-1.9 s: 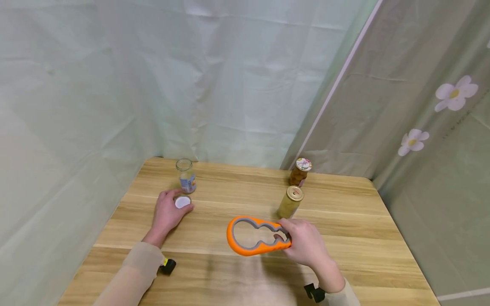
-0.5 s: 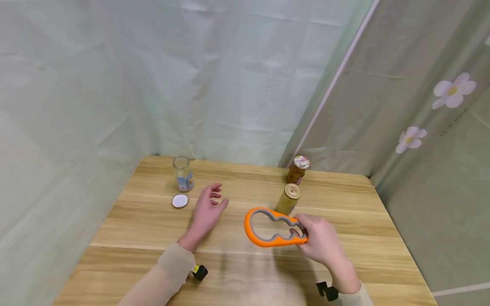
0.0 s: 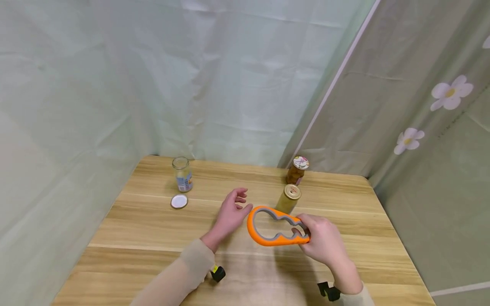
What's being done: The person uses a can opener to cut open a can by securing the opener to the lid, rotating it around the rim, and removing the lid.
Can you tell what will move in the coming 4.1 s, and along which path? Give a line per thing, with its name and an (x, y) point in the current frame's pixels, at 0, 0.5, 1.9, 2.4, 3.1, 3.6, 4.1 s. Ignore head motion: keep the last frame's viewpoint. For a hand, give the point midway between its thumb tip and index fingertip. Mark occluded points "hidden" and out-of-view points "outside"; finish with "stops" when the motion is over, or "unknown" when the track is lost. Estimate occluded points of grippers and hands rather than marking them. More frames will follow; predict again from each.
orange and grey jar opener: (278, 227) (285, 226) (293, 228) (293, 228) (291, 228) (290, 226) (288, 225)
glass jar of pale yellow fruit: (287, 201) (287, 201) (287, 202) (285, 204) (281, 206) (273, 212) (261, 216)
gold jar lid with white underside: (292, 191) (292, 191) (292, 193) (288, 195) (285, 197) (276, 203) (263, 207)
left hand: (241, 198) (260, 202) (284, 201) (284, 204) (281, 205) (274, 210) (264, 215)
right hand: (287, 229) (294, 230) (303, 233) (303, 233) (300, 233) stops

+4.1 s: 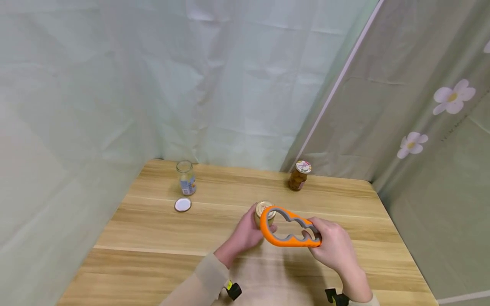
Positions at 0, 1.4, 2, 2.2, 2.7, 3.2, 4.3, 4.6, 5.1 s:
orange and grey jar opener: (290, 228) (271, 215) (262, 215) (260, 216) (260, 216) (260, 218) (261, 220) stops
glass jar of pale yellow fruit: (263, 218) (264, 230) (264, 230) (264, 231) (264, 231) (264, 233) stops
gold jar lid with white underside: (265, 210) (267, 218) (267, 218) (267, 218) (267, 219) (267, 220) (269, 223) stops
left hand: (266, 218) (267, 228) (269, 226) (267, 226) (268, 227) (268, 228) (269, 231) stops
right hand: (299, 233) (283, 217) (278, 214) (277, 216) (279, 224) (282, 228) (283, 230) stops

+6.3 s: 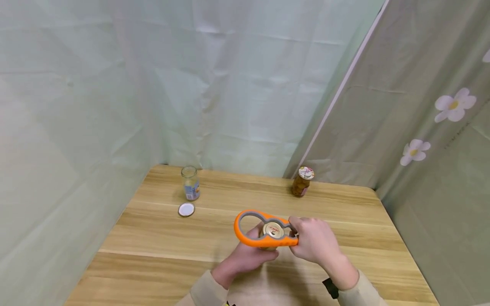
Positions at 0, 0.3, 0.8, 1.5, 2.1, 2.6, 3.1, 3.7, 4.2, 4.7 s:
orange and grey jar opener: (266, 229) (266, 237) (267, 236) (268, 238) (270, 234) (272, 233) (276, 231) stops
glass jar of pale yellow fruit: (269, 242) (270, 245) (271, 246) (271, 247) (270, 245) (266, 241) (258, 230) (239, 212) (227, 198) (222, 187)
gold jar lid with white underside: (273, 231) (274, 236) (275, 236) (276, 237) (278, 233) (279, 232) stops
left hand: (273, 241) (277, 247) (277, 246) (277, 245) (274, 245) (271, 241) (261, 232) (238, 210) (225, 196) (218, 186)

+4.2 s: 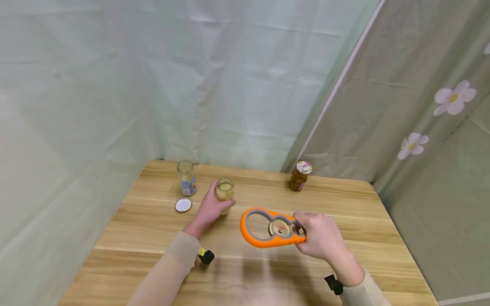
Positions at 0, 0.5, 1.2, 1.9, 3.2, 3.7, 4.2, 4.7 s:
orange and grey jar opener: (273, 228) (274, 228) (272, 227) (272, 229) (271, 228) (272, 227) (266, 230) (260, 231)
glass jar of pale yellow fruit: (224, 194) (219, 183) stops
gold jar lid with white underside: (279, 229) (281, 228) (279, 228) (279, 229) (279, 229) (279, 227) (274, 229) (268, 230)
left hand: (222, 192) (215, 182) (213, 179) (213, 176) (208, 189) (238, 211) (253, 224) (257, 222)
right hand: (293, 235) (294, 234) (292, 234) (292, 235) (292, 236) (293, 233) (288, 233) (282, 232)

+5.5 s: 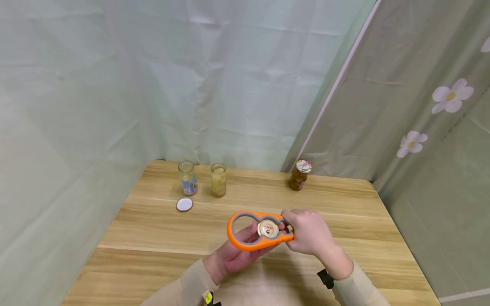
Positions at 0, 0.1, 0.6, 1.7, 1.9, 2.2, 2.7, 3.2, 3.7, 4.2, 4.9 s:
orange and grey jar opener: (260, 230) (260, 230) (260, 230) (264, 226) (263, 226) (264, 225) (265, 226) (267, 226) (268, 226) (268, 226) (274, 224)
gold jar lid with white underside: (268, 229) (268, 228) (267, 229) (253, 223) (246, 222) (230, 209) (216, 204) stops
left hand: (261, 222) (261, 222) (261, 221) (243, 217) (236, 214) (219, 203) (212, 202) (212, 203) stops

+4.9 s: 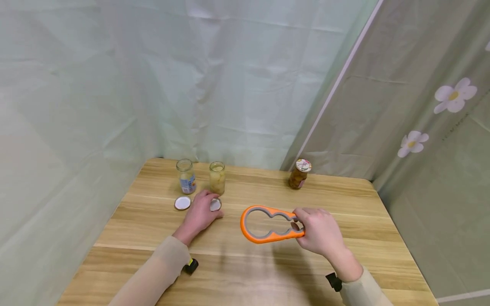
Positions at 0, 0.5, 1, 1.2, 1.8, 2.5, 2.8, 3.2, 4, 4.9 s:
orange and grey jar opener: (273, 224) (297, 224) (313, 223) (317, 224) (319, 224) (318, 224) (319, 225) (319, 224) (310, 218) (276, 211)
brown jar with patterned lid: (299, 173) (299, 173) (299, 173) (299, 173) (299, 172) (293, 173) (292, 177) (289, 180) (265, 196) (264, 216)
left hand: (213, 205) (237, 193) (269, 182) (278, 177) (292, 173) (288, 174) (289, 178) (287, 180) (265, 197) (265, 221)
right hand: (289, 225) (313, 232) (327, 233) (330, 233) (332, 234) (331, 233) (331, 234) (332, 234) (322, 230) (288, 218)

